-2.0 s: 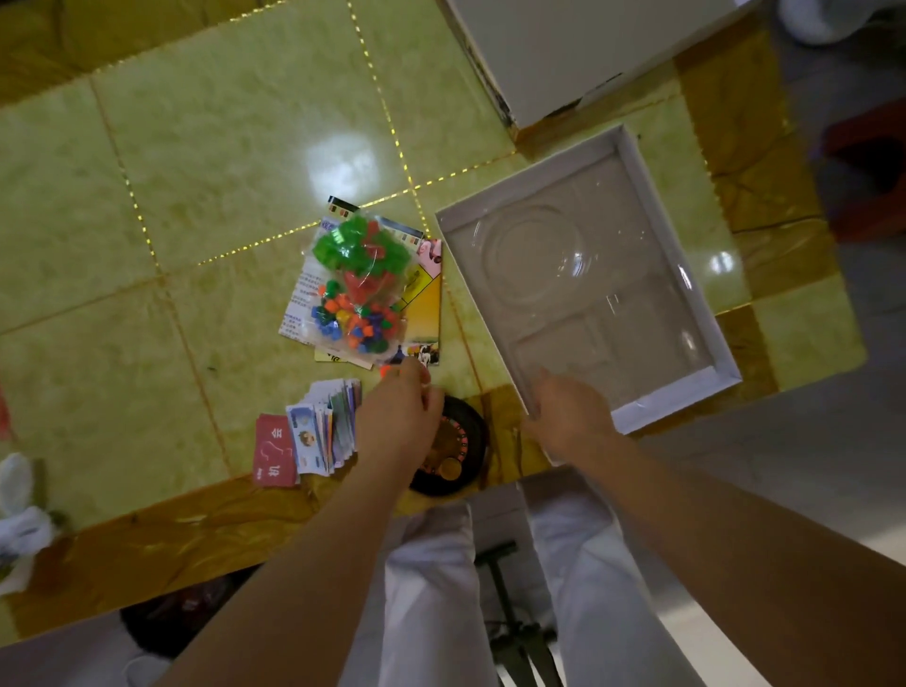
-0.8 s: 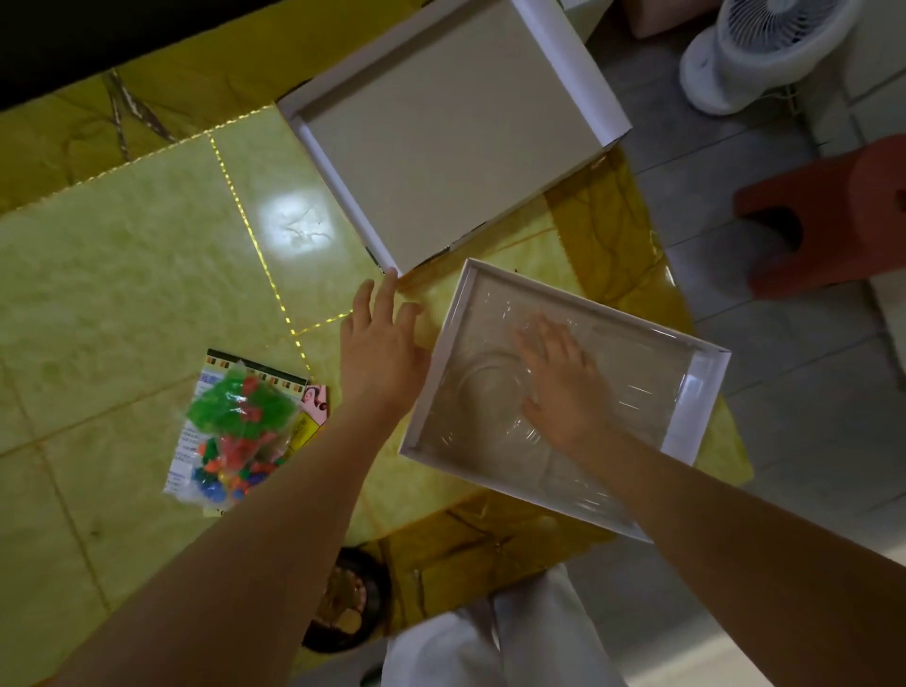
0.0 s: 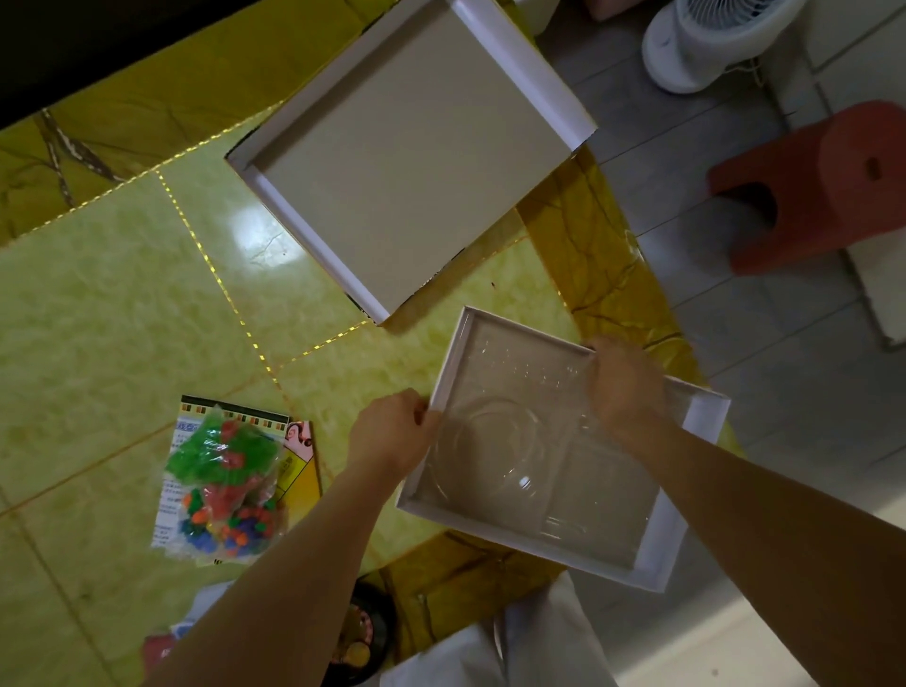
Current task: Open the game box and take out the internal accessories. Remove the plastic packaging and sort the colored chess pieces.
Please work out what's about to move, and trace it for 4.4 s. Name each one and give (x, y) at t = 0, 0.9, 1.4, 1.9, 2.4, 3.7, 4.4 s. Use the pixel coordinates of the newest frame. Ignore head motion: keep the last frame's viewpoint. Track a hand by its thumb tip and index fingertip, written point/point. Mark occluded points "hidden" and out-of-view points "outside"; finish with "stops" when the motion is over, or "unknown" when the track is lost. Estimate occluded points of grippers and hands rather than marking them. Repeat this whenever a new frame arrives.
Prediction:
white box base with clear plastic insert: (563, 445) (450, 182) (421, 122) (426, 134) stops
printed cardboard game box lid: (411, 149) (411, 149) (416, 132) (341, 225) stops
bag of green and red pieces: (222, 459) (222, 459) (222, 459) (222, 459) (224, 462) (375, 507) (526, 505)
left hand: (425, 408)/(423, 412) (246, 219)/(241, 222) (357, 259)/(337, 236) (324, 370)/(339, 362) (216, 528)/(223, 512) (349, 535)/(345, 525) (340, 520)/(349, 508)
right hand: (601, 356)/(588, 342) (583, 223)/(572, 242) (460, 217)/(472, 187) (425, 349)/(412, 340) (349, 479)/(353, 463) (386, 489)/(397, 464) (533, 476)/(568, 444)

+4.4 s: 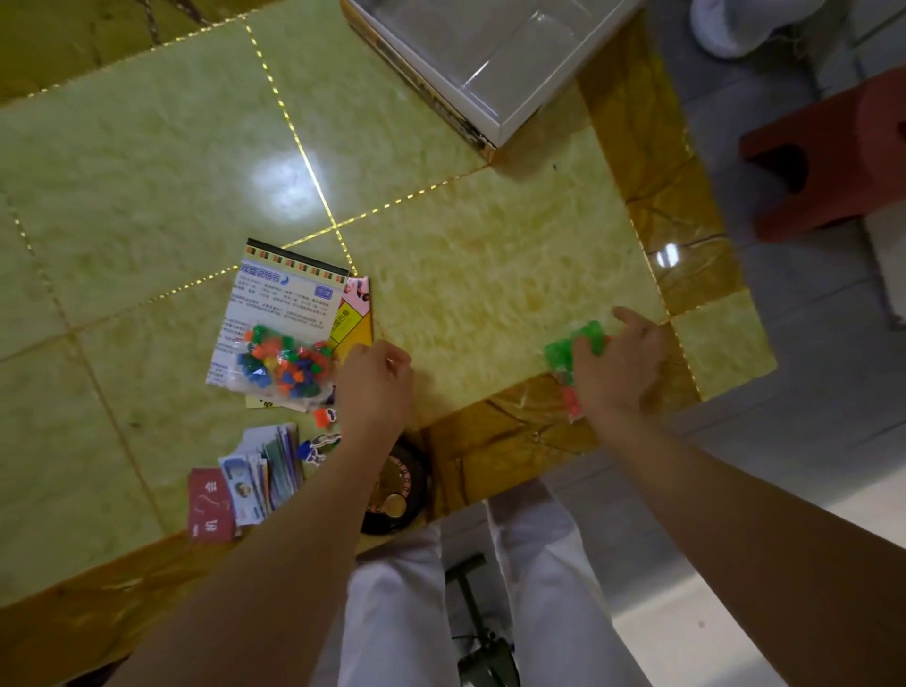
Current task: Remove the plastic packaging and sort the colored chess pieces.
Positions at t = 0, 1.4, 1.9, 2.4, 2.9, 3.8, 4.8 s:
bag of green and red pieces: (575, 361) (578, 367) (626, 348) (653, 331) stops
clear zip bag for multicolored pieces: (286, 365) (382, 346) (485, 375) (521, 360) (483, 377) (523, 357) (516, 349)
left hand: (398, 358)/(405, 353) (379, 330)/(383, 338) (487, 364)/(475, 351) (485, 344)/(510, 346) (484, 371)/(480, 374) (490, 337)/(486, 338) (490, 360)/(488, 367)
right hand: (584, 334)/(619, 309) (406, 334)/(397, 343) (593, 384)/(590, 354) (521, 324)/(522, 318) (500, 334)/(508, 339) (572, 323)/(586, 312) (566, 335)/(568, 333)

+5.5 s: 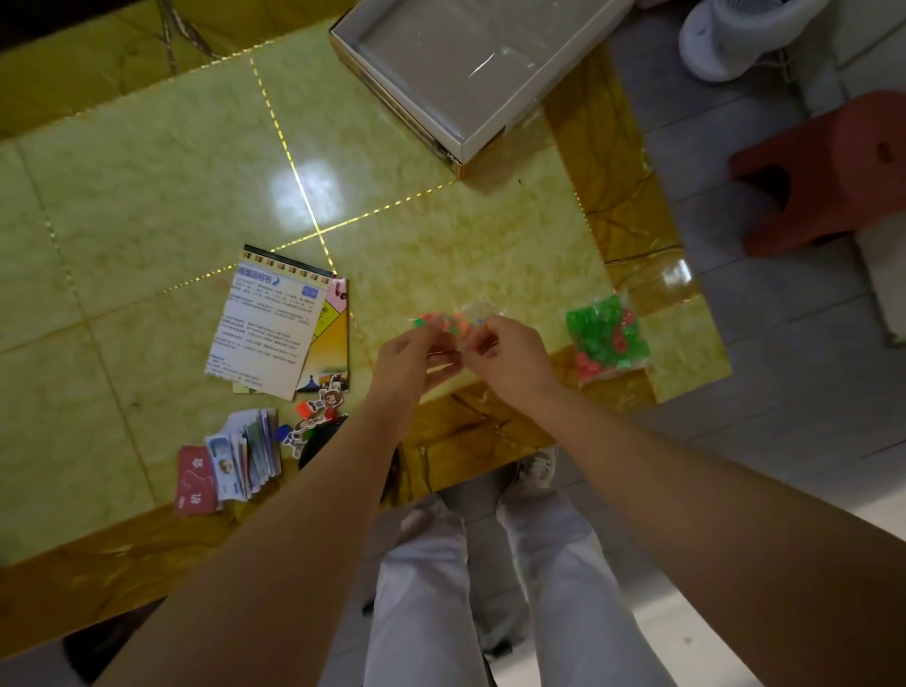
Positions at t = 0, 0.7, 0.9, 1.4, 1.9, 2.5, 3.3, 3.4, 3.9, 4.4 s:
clear zip bag for multicolored pieces: (450, 331) (479, 318) (479, 318) (475, 315) (455, 325) (395, 330) (337, 268) (332, 252) stops
left hand: (441, 320)/(458, 335) (441, 309)/(444, 316) (437, 312)/(438, 319) (437, 279)/(430, 285) (430, 317)/(418, 306) (330, 305)/(342, 325) (325, 315)/(366, 378) (360, 326)/(391, 373) (499, 312)/(472, 283) (482, 310)/(461, 284)
right hand: (464, 349)/(468, 346) (510, 311)/(515, 307) (508, 322)/(511, 324) (509, 304)/(514, 319) (470, 319)/(470, 324) (438, 350)/(454, 327) (465, 324)/(461, 316) (489, 310)/(479, 305) (579, 266)/(584, 248) (542, 260)/(546, 233)

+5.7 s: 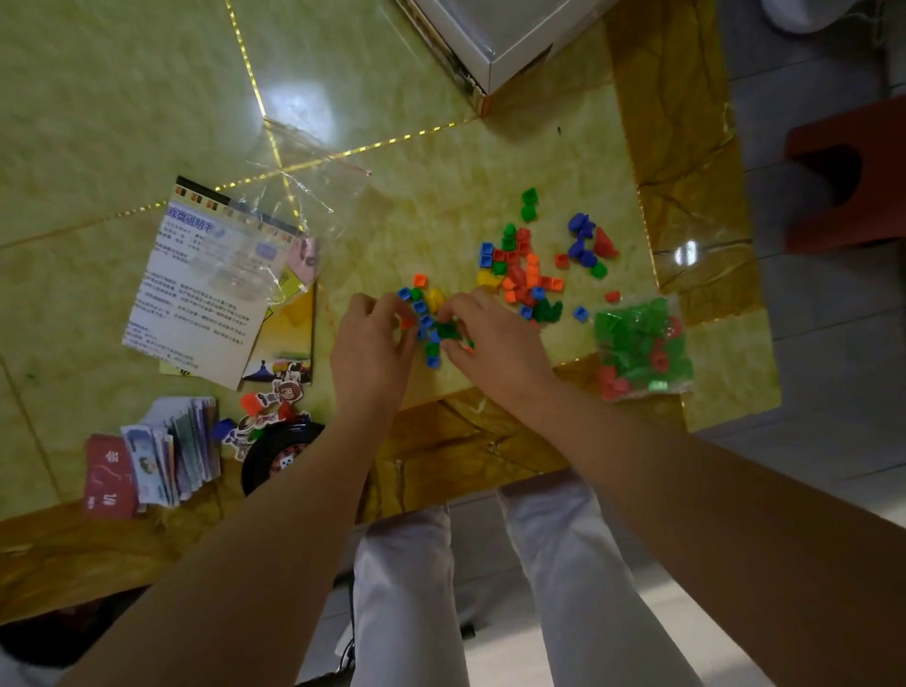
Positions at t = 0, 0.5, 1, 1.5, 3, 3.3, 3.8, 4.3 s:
handful of small blue pieces: (425, 317) (425, 317) (376, 320) (403, 297) (429, 363) (426, 358) (456, 303) (489, 243)
handful of small blue pieces: hidden hidden hidden (456, 309) hidden (543, 354) (488, 332) hidden
small orange piece: (405, 322) (346, 313) hidden hidden (340, 309) stops
left hand: (415, 326)/(407, 313) (354, 320)/(347, 300) (379, 325)/(383, 316) (404, 303)/(399, 291) (434, 359)/(418, 366) (432, 347)/(414, 346) (423, 316)/(419, 353) (471, 254)/(485, 233)
right hand: (442, 338)/(442, 317) (447, 315)/(445, 302) (431, 326)/(433, 323) (466, 294)/(449, 298) (511, 344)/(492, 361) (514, 343)/(515, 340) (482, 330)/(487, 321) (575, 273)/(563, 298)

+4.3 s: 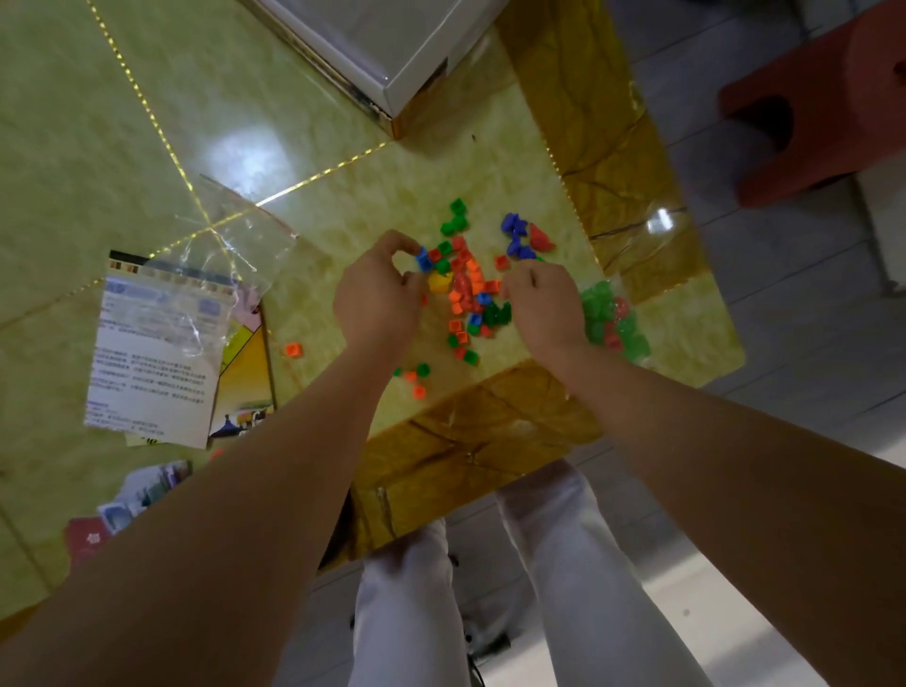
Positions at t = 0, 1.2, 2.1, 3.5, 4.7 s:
handful of small blue pieces: (422, 261) hidden (388, 289) hidden (476, 411)
handful of small blue pieces: hidden (497, 262) (511, 309) (526, 311) (542, 394)
left hand: (407, 274)/(418, 251) (373, 236)/(373, 239) (380, 260)/(401, 297) (442, 298)/(444, 337) (475, 408)/(481, 399)
right hand: (515, 273)/(507, 300) (492, 247)/(495, 253) (488, 290)/(490, 298) (539, 310)/(537, 289) (527, 392)/(518, 388)

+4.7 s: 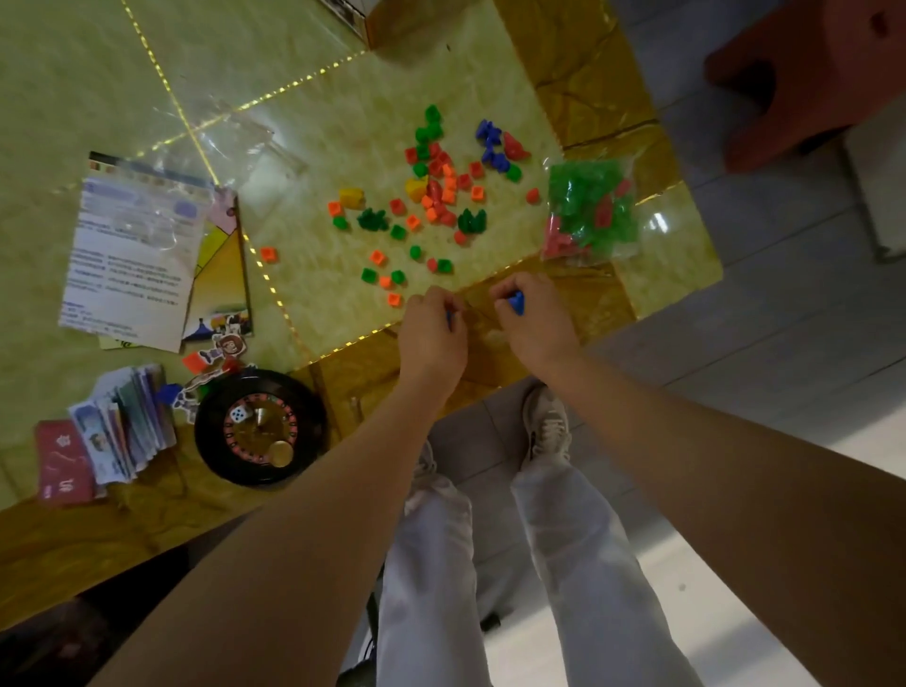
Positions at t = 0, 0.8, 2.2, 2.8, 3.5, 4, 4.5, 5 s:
handful of small blue pieces: (450, 317) (482, 316) (473, 319) (473, 319) (473, 319) (473, 319) hidden hidden
single small blue piece: hidden hidden (532, 345) hidden hidden hidden (397, 335) (397, 335)
left hand: (449, 312)/(456, 306) (480, 336)/(464, 289) (460, 351)/(436, 341) (473, 357)/(469, 350) (555, 436)/(541, 397) (602, 438)/(596, 446) (529, 397)/(521, 396) (470, 393)/(462, 374)
right hand: (501, 297)/(493, 295) (517, 324)/(494, 280) (562, 328)/(563, 314) (546, 337)/(544, 308) (656, 426)/(651, 418) (663, 428)/(657, 420) (584, 394)/(576, 385) (529, 380)/(529, 360)

